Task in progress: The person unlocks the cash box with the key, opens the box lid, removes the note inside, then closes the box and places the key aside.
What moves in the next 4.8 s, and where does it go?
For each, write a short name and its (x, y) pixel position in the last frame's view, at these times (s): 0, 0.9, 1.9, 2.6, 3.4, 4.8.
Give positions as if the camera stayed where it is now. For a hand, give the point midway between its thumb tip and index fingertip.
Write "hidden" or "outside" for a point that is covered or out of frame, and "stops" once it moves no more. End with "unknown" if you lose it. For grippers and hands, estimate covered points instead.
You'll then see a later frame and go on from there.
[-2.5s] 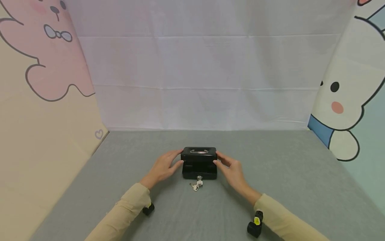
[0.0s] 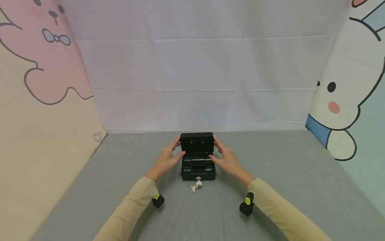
black plastic coin tray: (198, 165) (198, 165) (198, 165) (196, 165) (196, 164) (211, 155)
left hand: (182, 144) (184, 144) (181, 165) (184, 169) stops
right hand: (210, 145) (210, 146) (204, 160) (196, 167) (196, 166) (211, 158)

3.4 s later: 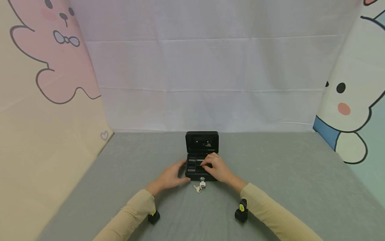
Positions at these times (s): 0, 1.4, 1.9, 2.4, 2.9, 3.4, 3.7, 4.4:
black plastic coin tray: (202, 165) (216, 156) (229, 157) (244, 157) (253, 157) stops
right hand: (201, 166) (216, 159) (230, 160) (244, 159) (253, 159) stops

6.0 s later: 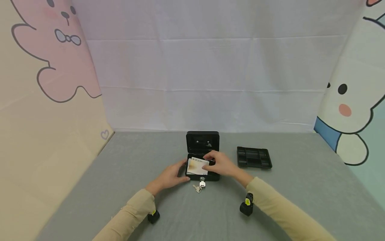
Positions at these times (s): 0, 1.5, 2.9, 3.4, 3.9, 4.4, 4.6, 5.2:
folded yellowish banknote: (198, 167) (198, 167) (202, 162) (214, 157) (230, 164) (238, 184) (237, 185) (234, 186)
right hand: (202, 163) (202, 162) (207, 156) (221, 152) (236, 158) (242, 175) (241, 176) (234, 176)

